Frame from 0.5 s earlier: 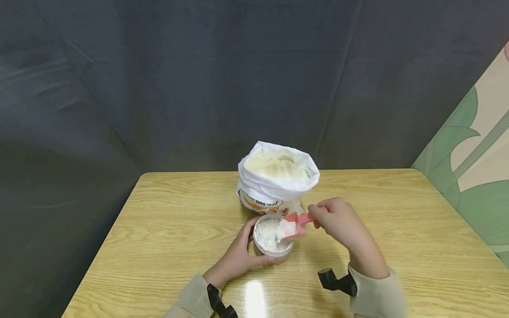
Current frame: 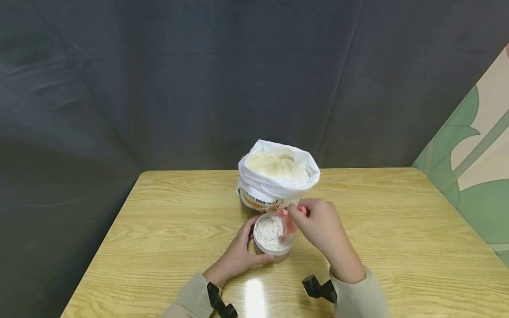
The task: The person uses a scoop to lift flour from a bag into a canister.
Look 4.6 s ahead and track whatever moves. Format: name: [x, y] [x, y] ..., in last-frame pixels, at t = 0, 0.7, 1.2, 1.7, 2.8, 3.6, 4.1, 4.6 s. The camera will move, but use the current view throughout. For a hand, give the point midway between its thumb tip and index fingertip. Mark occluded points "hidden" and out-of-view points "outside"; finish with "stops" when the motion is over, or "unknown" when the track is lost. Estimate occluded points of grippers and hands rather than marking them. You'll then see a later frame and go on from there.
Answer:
pink plastic scoop: [289, 220] [291, 220] [297, 220] [302, 217] [327, 206] [324, 209] [326, 212] [327, 212]
right hand: [304, 215] [308, 220] [316, 218] [326, 209] [353, 201] [351, 212] [354, 215] [357, 209]

